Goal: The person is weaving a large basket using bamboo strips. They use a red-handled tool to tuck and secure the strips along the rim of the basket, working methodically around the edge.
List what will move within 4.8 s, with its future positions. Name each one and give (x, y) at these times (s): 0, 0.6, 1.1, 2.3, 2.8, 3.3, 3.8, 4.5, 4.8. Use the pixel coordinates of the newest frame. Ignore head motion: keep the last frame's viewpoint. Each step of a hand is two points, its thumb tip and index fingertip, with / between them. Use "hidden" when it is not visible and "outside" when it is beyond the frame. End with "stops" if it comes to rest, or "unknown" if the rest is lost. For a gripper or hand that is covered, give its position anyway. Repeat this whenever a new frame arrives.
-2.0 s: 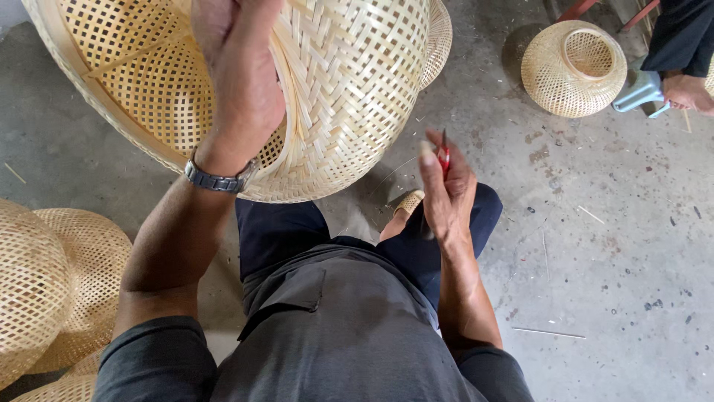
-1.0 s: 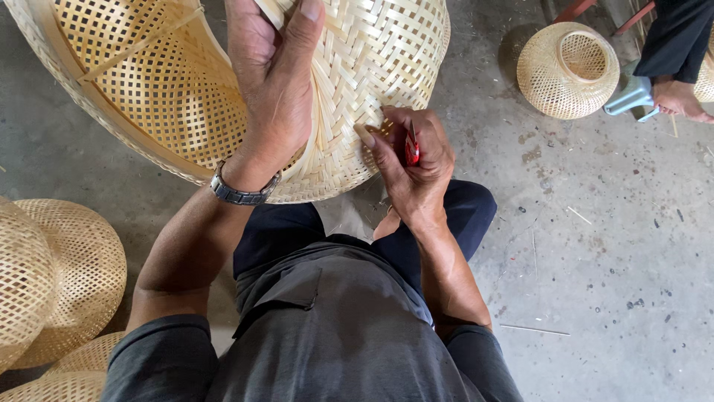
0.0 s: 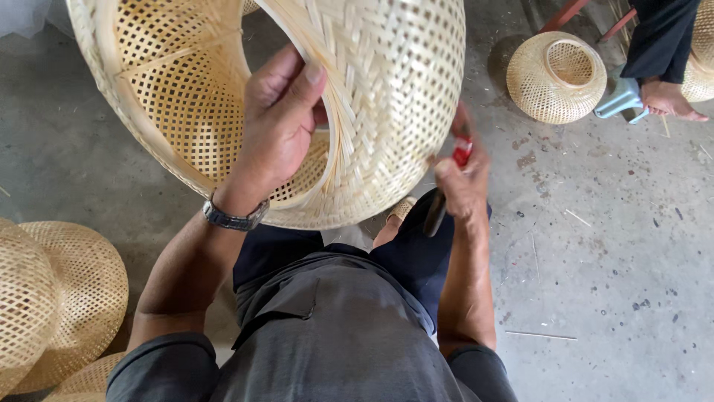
large woven bamboo basket: (273, 84) (269, 81) hidden (178, 90) (177, 93) (175, 98) (174, 96) (163, 131) (162, 134)
red tool with wooden handle: (452, 173) (435, 193) (411, 178) (410, 187) (411, 128) (420, 131) (413, 145) (353, 189) (350, 184)
left hand: (313, 70)/(339, 54) outside unknown
right hand: (435, 165)/(458, 101) (411, 189)/(430, 139) (381, 157)/(406, 117) (391, 159)/(395, 128) (346, 146)/(355, 70) (343, 140)/(322, 99) (350, 145)/(327, 113) (339, 149)/(369, 95) (336, 144)/(367, 87)

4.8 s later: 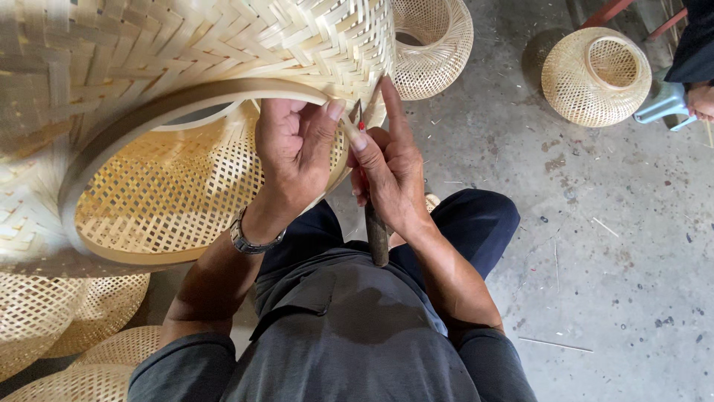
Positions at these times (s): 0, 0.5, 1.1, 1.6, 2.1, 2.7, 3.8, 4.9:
large woven bamboo basket: (184, 123) (186, 129) (184, 120) (181, 116) (166, 83) (164, 87) (172, 83) (172, 84)
red tool with wooden handle: (369, 179) (363, 179) (370, 182) (385, 183) (406, 148) (409, 115) (402, 125) hidden
left hand: (336, 109)/(320, 86) (342, 102)/(327, 78) (349, 95)/(335, 72) (337, 66)/(325, 52) (248, 36)/outside (270, 42)/outside (284, 45)/outside (290, 62)/(287, 15)
right hand: (357, 137)/(392, 78) (354, 131)/(368, 84) (371, 125)/(377, 90) (403, 121)/(409, 92) (391, 140)/(411, 101) (338, 124)/(331, 45) (365, 122)/(387, 52) (415, 59)/(426, 16)

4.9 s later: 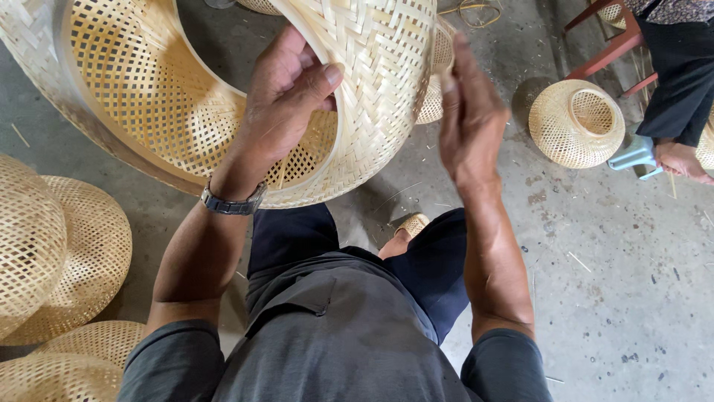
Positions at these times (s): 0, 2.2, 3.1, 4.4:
large woven bamboo basket: (223, 73) (261, 92) (254, 85) (299, 63)
left hand: (335, 67)/(338, 25) (304, 6)/(341, 7) (370, 91)/(365, 58) outside
right hand: (443, 80)/(456, 43) (395, 149)/(443, 115) (371, 167)/(425, 119) (396, 160)/(463, 119)

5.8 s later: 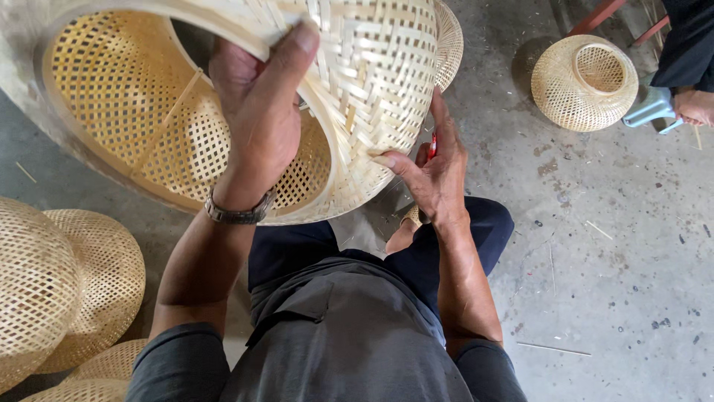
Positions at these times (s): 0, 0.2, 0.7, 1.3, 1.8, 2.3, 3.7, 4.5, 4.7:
red tool with wooden handle: (430, 159) (425, 157) hidden hidden (447, 152) (446, 163) (450, 159) (456, 161) (459, 158)
left hand: (303, 42)/(298, 38) (295, 32)/(283, 9) (348, 128)/(325, 79) (370, 127)/(341, 78) (366, 124)/(355, 99) (367, 127)/(351, 92) (372, 129)/(357, 90) (365, 129)/(355, 92) (365, 129)/(355, 90)
right hand: (377, 160)/(436, 88) (371, 158)/(434, 89) (369, 168)/(431, 100) (461, 152)/(472, 112) (421, 150)/(439, 99) (397, 159)/(413, 96) (381, 149)/(393, 81) (385, 148)/(361, 107) (396, 148)/(364, 107)

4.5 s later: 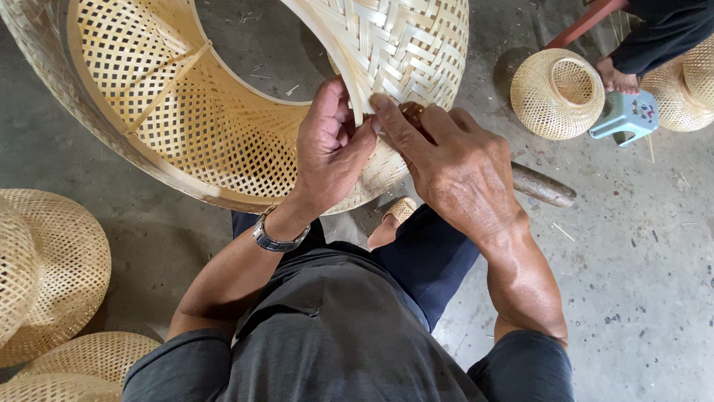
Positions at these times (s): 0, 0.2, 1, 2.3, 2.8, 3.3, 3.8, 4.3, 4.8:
large woven bamboo basket: (240, 78) (245, 78) (243, 69) (237, 70) (239, 73) (273, 85) (276, 86) (267, 85) (275, 84)
red tool with wooden handle: (469, 160) (471, 157) (470, 143) hidden (451, 149) (457, 137) (460, 131) (473, 129) (445, 179)
left hand: (374, 121)/(368, 82) (374, 122)/(369, 80) (375, 119)/(364, 80) (366, 112)/(356, 73) (364, 110)/(340, 63) (371, 110)/(359, 53) (370, 108)/(363, 60) stops
right hand: (395, 142)/(378, 98) (406, 143)/(381, 98) (434, 127)/(454, 71) (468, 86)/(483, 50) (411, 152)/(428, 101) (410, 142)/(397, 118) (410, 143)/(393, 113) (440, 122)/(428, 104) (414, 168)/(407, 139)

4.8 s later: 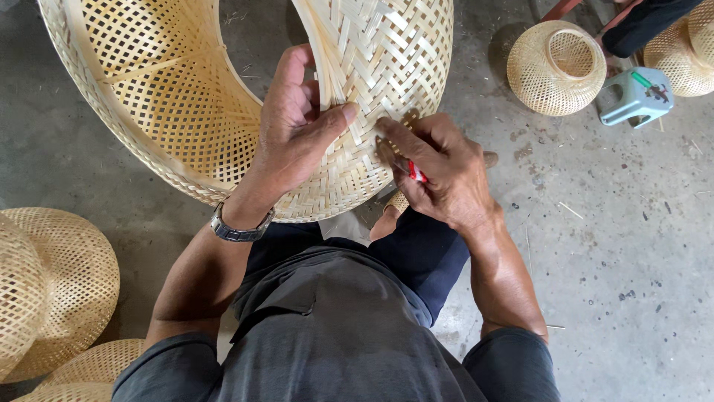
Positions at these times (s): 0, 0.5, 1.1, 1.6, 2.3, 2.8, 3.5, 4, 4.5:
large woven bamboo basket: (251, 84) (264, 88) (253, 90) (259, 88) (277, 98) (278, 91) (269, 50) (225, 47) (217, 65)
red tool with wooden handle: (433, 169) (444, 135) (445, 143) (465, 129) (478, 106) (478, 130) (447, 136) (392, 219) (396, 183)
left hand: (353, 104)/(335, 51) (358, 108)/(345, 61) (348, 92)/(335, 53) (352, 105)/(340, 59) (355, 119)/(351, 58) (361, 138)/(366, 97) outside outside (236, 7)/outside
right hand: (402, 160)/(391, 130) (413, 144)/(388, 118) (411, 128)/(396, 107) (399, 124)/(416, 106) (407, 118)/(405, 112) (473, 118)/(484, 59) (418, 126)/(443, 67) (400, 179)/(384, 182) (394, 155)/(413, 110)

